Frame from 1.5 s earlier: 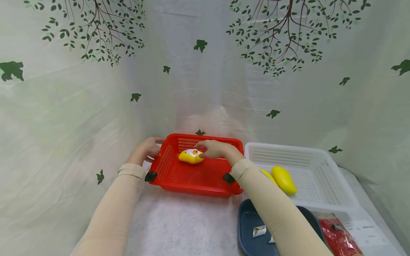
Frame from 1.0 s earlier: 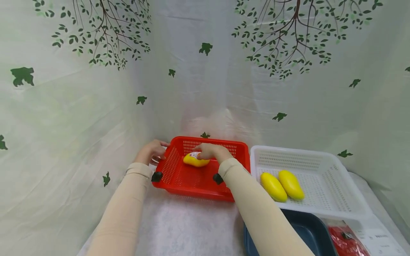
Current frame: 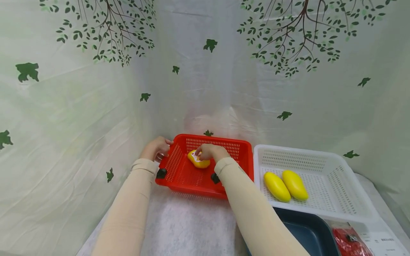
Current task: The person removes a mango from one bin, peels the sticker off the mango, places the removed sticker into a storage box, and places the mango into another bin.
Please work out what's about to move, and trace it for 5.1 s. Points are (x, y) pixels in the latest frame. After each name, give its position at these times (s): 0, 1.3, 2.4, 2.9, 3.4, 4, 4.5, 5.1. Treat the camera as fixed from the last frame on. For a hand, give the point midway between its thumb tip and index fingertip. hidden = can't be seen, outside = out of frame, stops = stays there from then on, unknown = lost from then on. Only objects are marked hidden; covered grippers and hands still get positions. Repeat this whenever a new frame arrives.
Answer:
yellow mango: (199, 159) (199, 163) (205, 167) (203, 181) (204, 199) (203, 222) (202, 232) (201, 232)
white fruit sticker with orange picture: (196, 156) (197, 160) (205, 164) (204, 178) (204, 197) (204, 220) (204, 229) (204, 229)
left hand: (165, 148) (166, 148) (161, 156) (174, 163) (183, 188) (187, 214) (187, 223) (187, 224)
right hand: (192, 158) (192, 159) (199, 162) (198, 176) (199, 195) (198, 217) (207, 227) (210, 230)

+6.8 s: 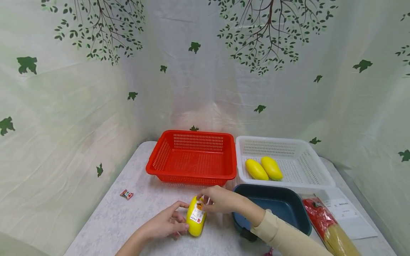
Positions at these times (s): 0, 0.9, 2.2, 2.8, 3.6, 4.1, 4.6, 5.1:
left hand: (184, 216) (186, 204) stops

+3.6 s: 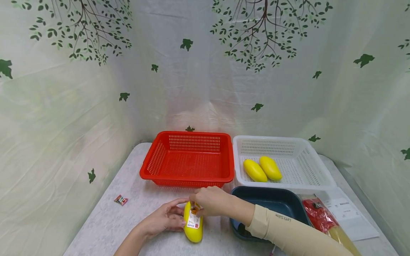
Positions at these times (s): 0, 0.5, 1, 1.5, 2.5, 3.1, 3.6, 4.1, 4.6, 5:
white fruit sticker with orange picture: (194, 218) (194, 219) (193, 220) (190, 223) (189, 226) (191, 227) (200, 238) (234, 211) (271, 214) (284, 218)
right hand: (189, 213) (187, 212) (188, 211) (188, 214) (189, 219) (191, 225) (202, 227) (232, 206) (266, 207) (279, 214)

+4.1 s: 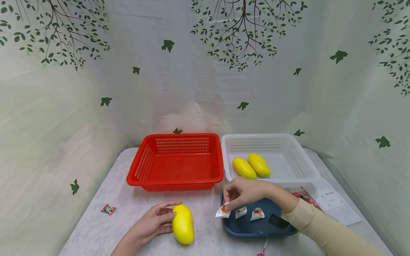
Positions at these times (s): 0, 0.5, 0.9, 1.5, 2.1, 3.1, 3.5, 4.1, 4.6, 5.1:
yellow mango: (183, 224) (183, 225) (184, 226) (184, 225) (184, 226) (184, 224) (184, 218) (193, 190) (211, 164) (231, 155)
white fruit sticker with orange picture: (224, 211) (259, 210) (272, 214) (275, 214) stops
left hand: (174, 207) (175, 207) (176, 209) (175, 209) (175, 210) (177, 208) (178, 200) (189, 176) (207, 152) (227, 142)
right hand: (222, 207) (255, 205) (268, 210) (269, 210) (268, 211) (265, 208) (269, 201) (288, 161) (296, 149) (298, 151)

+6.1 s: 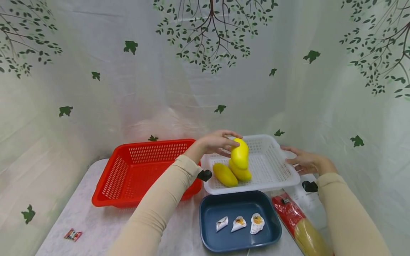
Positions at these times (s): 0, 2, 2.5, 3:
yellow mango: (240, 154) hidden (260, 179) (257, 178)

